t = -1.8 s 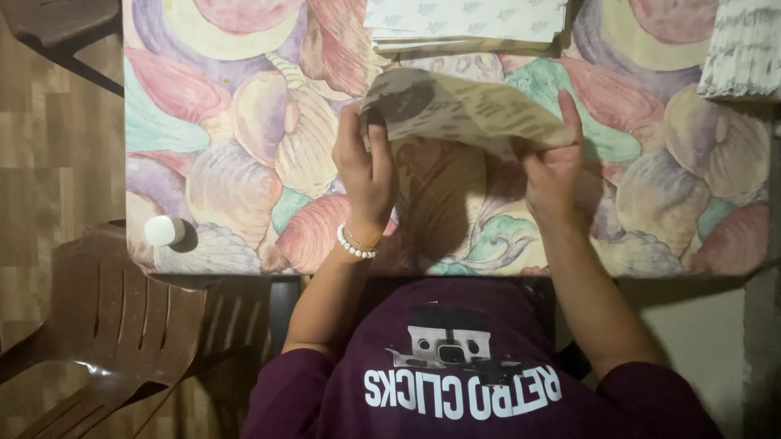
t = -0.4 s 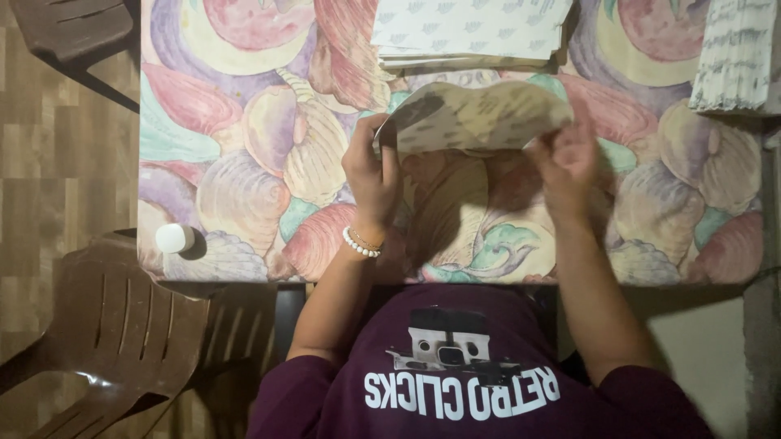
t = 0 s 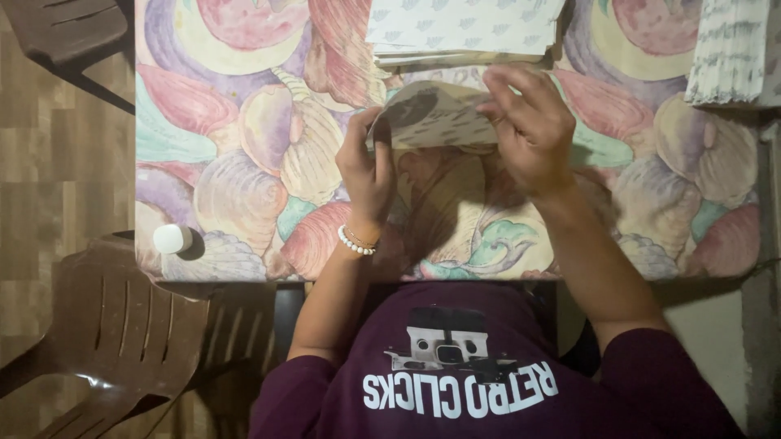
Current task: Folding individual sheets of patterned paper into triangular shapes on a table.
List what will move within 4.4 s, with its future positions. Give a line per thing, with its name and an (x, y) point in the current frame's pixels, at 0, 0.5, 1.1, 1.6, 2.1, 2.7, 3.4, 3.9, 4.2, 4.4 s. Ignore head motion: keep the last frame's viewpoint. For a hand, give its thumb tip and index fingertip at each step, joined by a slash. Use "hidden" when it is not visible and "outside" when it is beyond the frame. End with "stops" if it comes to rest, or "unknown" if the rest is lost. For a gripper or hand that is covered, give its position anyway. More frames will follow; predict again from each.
white patterned paper sheet: (449, 116) (459, 161) (456, 191) stops
left hand: (380, 125)/(386, 112) (396, 155)/(395, 178) (400, 129)/(406, 117) (405, 141)/(407, 129) (394, 148)/(402, 141) (394, 157)/(384, 155) (395, 148)/(385, 152) (393, 146)/(379, 153) (372, 164)/(374, 159) (342, 132)/(354, 126)
right hand: (480, 98)/(488, 76) (487, 105)/(496, 100) (451, 134)/(450, 130) (469, 137)/(455, 138) (498, 146)/(462, 138) (481, 142)/(426, 128) (482, 140)/(412, 121) (478, 146)/(417, 131) (477, 142)/(420, 132) (483, 139)/(421, 131)

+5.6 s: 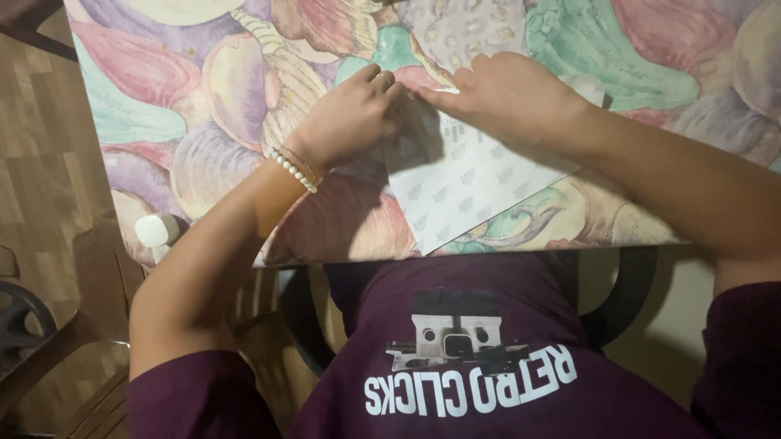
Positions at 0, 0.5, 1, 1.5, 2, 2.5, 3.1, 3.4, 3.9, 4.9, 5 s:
white patterned paper sheet: (473, 165) (470, 165) (469, 163) (473, 164) (480, 159) (479, 157) (482, 156) (484, 153) (484, 154) (492, 153) (491, 153)
left hand: (395, 111)/(376, 121) (329, 113)/(319, 111) (414, 136)/(416, 93) (430, 143)/(428, 100) (434, 131)/(449, 84) (443, 137)/(450, 90) (451, 135)/(472, 87) (457, 131)/(470, 83) (451, 129)/(481, 85) (483, 130)/(504, 82) (487, 129)/(507, 84)
right hand: (493, 98)/(411, 87) (494, 98)/(417, 93) (510, 102)/(460, 87) (496, 98)/(453, 90) (585, 100)/(531, 80) (555, 95)/(543, 101) (589, 92)/(554, 77) (592, 100)/(548, 77) (571, 94)/(548, 95) (588, 96)/(570, 86) (587, 95)/(567, 86)

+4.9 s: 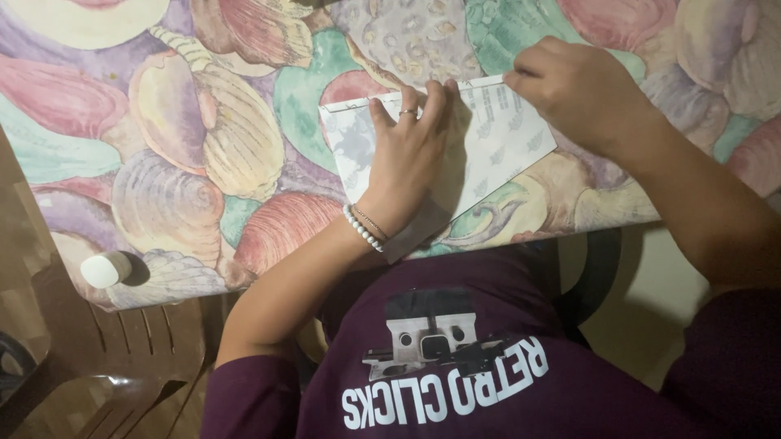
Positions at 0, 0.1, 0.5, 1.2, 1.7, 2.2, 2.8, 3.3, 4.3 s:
white patterned paper sheet: (447, 154) (446, 153) (448, 153) (451, 155) (452, 154) (456, 154) (433, 156) (455, 157) (485, 114)
left hand: (435, 131)/(449, 82) (439, 130)/(451, 83) (439, 136)/(454, 84) (444, 130)/(463, 90) (442, 135)/(464, 82) (442, 132)/(466, 74) (343, 143)/(343, 107) (450, 98)/(453, 80) (396, 158)/(385, 136)
right hand: (537, 86)/(517, 78) (536, 86)/(514, 79) (539, 85)/(539, 101) (531, 81)/(526, 97) (524, 86)/(495, 79) (537, 92)/(477, 72) (555, 83)/(506, 79) (564, 83)/(531, 49) (487, 146)/(529, 103)

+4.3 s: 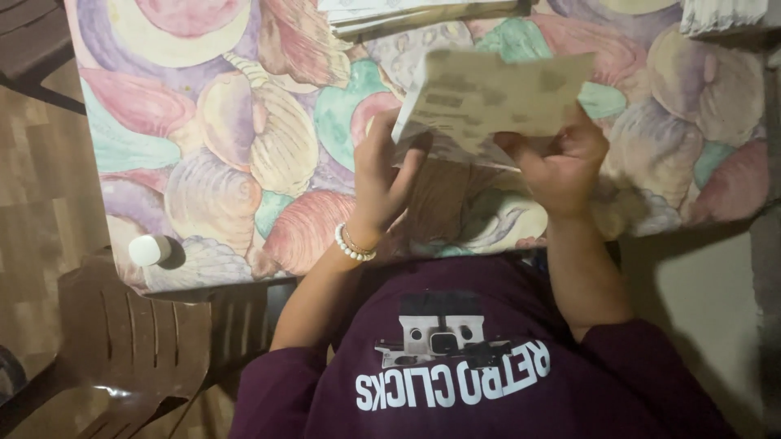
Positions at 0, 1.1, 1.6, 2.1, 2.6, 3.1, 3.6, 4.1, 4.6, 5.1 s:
white patterned paper sheet: (494, 104) (499, 111) (493, 114) (496, 137) (486, 127) (504, 133) (504, 146) (490, 142) (494, 142) (497, 143)
left hand: (421, 137)/(413, 118) (425, 127)/(432, 119) (441, 146)/(437, 127) (403, 130)/(405, 112) (387, 127)/(393, 121) (417, 183)/(412, 168) (412, 190)/(416, 182) (410, 192)/(409, 194) (422, 194)/(410, 197) (404, 188)/(406, 193)
right hand: (496, 135)/(529, 97) (498, 128)/(523, 107) (531, 130)/(537, 90) (473, 110)/(445, 110) (435, 186)/(441, 183) (430, 216)/(434, 190) (451, 194)/(446, 183) (457, 176)/(453, 178) (484, 174)/(470, 174) (516, 169)/(500, 170)

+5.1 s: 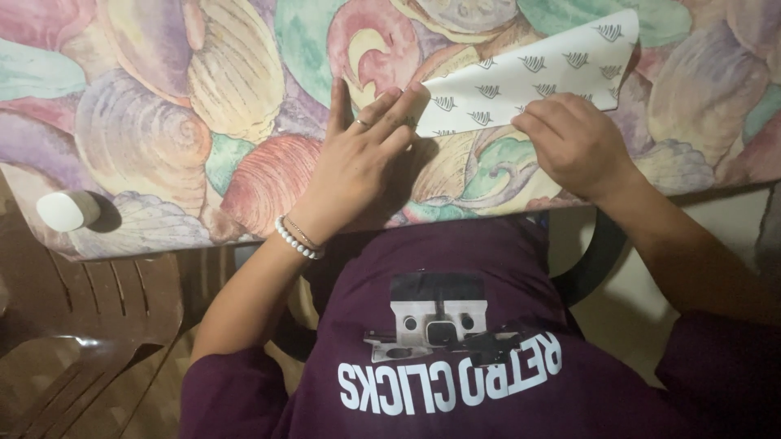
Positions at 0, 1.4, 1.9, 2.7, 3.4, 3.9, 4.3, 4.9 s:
white patterned paper sheet: (522, 83) (519, 78) (509, 80) (515, 61) (508, 78) (524, 68) (522, 57) (512, 78)
left hand: (397, 141)/(400, 148) (399, 153)/(412, 137) (429, 154)/(428, 149) (446, 165)/(432, 137) (445, 174)/(440, 141) (443, 175)/(452, 117) (436, 185)/(450, 130) (425, 188)/(449, 137)
right hand: (537, 117)/(518, 118) (529, 119)/(506, 116) (567, 112)/(551, 110) (471, 123)/(468, 61) (563, 80)/(585, 75) (497, 129)/(489, 77) (466, 99)/(455, 76) (530, 54)/outside

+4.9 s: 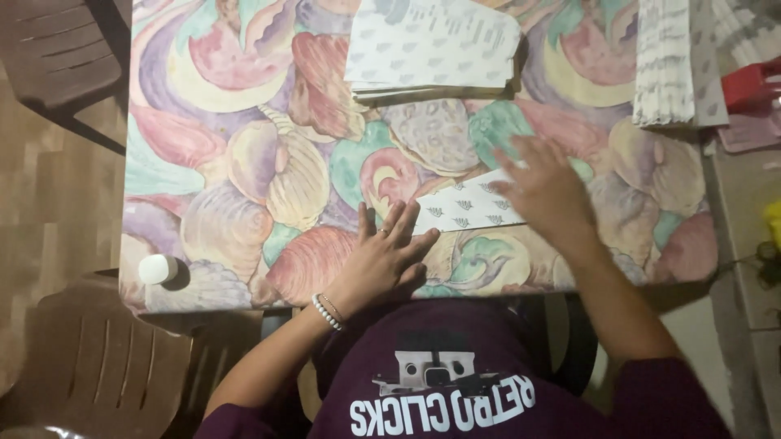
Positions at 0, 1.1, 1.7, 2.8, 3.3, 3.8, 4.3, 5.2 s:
white patterned paper sheet: (486, 202) (597, 143) stops
white patterned paper sheet: (433, 44) (429, 46) (429, 50) (434, 47) (429, 52) (425, 54) (421, 53) (446, 174)
left hand: (424, 266)/(440, 231) (334, 114)/(319, 79) (372, 105)/(360, 78) (429, 97)/(406, 74) (391, 79)/(393, 85) (398, 67)/(386, 37) (411, 96)/(411, 71) (394, 166)/(392, 162)
right hand: (491, 185)/(493, 152) (435, 101)/(437, 69) (452, 69)/(452, 71) (448, 66)/(451, 56) (450, 66)/(470, 25) (431, 75)/(451, 32) (435, 71)/(447, 39) (483, 221)/(518, 168)

